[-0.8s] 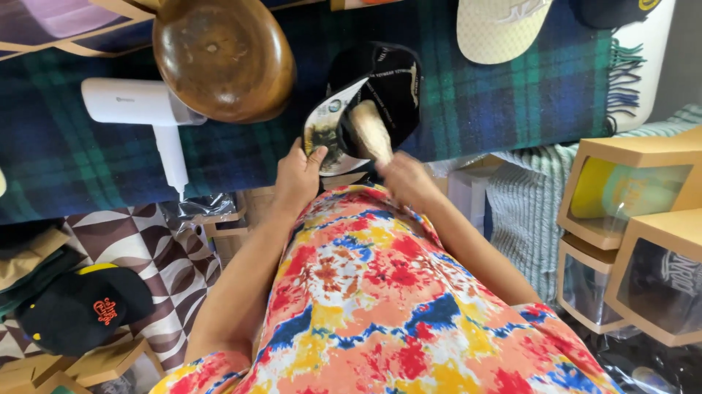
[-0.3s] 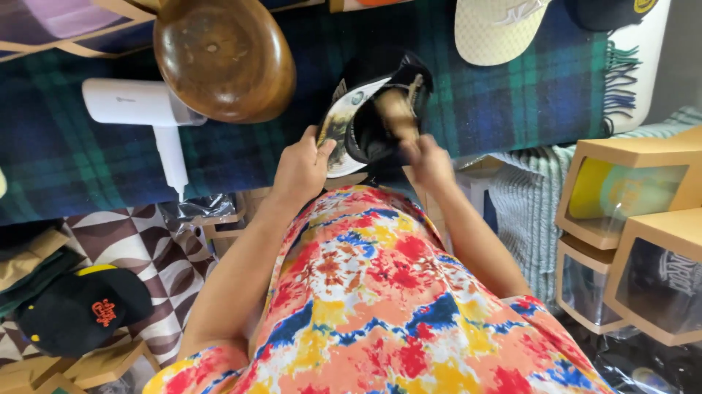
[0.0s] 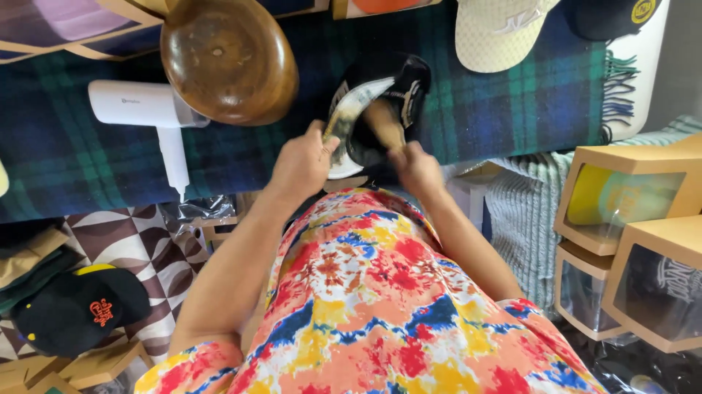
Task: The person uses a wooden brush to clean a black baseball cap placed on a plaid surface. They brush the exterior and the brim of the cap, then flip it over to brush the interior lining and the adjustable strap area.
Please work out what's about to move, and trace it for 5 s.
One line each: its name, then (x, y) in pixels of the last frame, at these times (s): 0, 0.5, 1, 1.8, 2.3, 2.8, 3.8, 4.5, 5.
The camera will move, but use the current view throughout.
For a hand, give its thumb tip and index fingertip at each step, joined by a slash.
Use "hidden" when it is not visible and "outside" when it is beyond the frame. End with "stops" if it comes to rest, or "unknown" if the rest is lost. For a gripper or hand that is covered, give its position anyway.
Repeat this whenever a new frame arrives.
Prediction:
black baseball cap with patterned underbrim: (378, 113) (397, 93) (390, 99) (393, 95) (390, 101) (391, 104) (397, 100) (401, 104) (403, 108)
wooden brush: (387, 129) (412, 133) (385, 151) (369, 135) (376, 149) (372, 149) (407, 106) (393, 122) (399, 124)
left hand: (336, 140)/(324, 127) (361, 85)/(335, 36) (347, 93)/(345, 82) (350, 97)/(348, 87) (352, 104)/(347, 101) (347, 96)/(344, 94) (374, 78)/(376, 81) (376, 84)/(371, 92) (383, 87)/(376, 86)
right hand: (391, 154)/(407, 159) (421, 160)/(437, 169) (416, 162)/(418, 152) (382, 153)/(395, 150) (405, 172)/(411, 159) (388, 171)/(394, 173) (413, 136)/(429, 138) (398, 144)/(414, 149) (405, 148)/(420, 153)

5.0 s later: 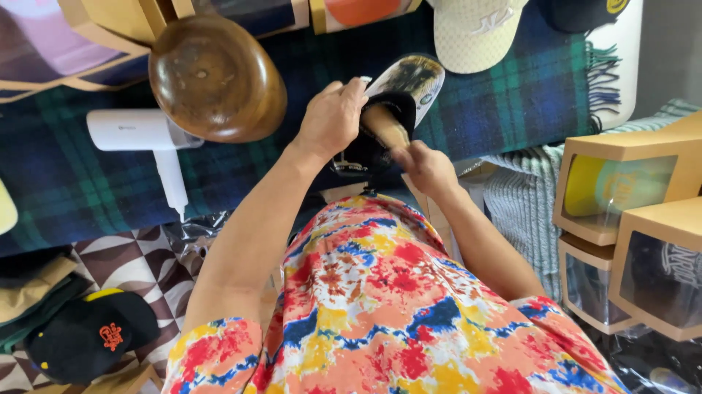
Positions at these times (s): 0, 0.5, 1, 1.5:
black baseball cap with patterned underbrim: (387, 114) (397, 114) (401, 112) (396, 99)
wooden brush: (388, 130) (367, 179) (369, 152) (405, 120)
left hand: (365, 96)/(359, 95) (369, 98)/(360, 100) (374, 95)/(368, 99) (383, 97)/(379, 104)
right hand: (396, 153)/(411, 157) (387, 195)/(398, 190) (375, 170)/(389, 168) (409, 144)/(425, 154)

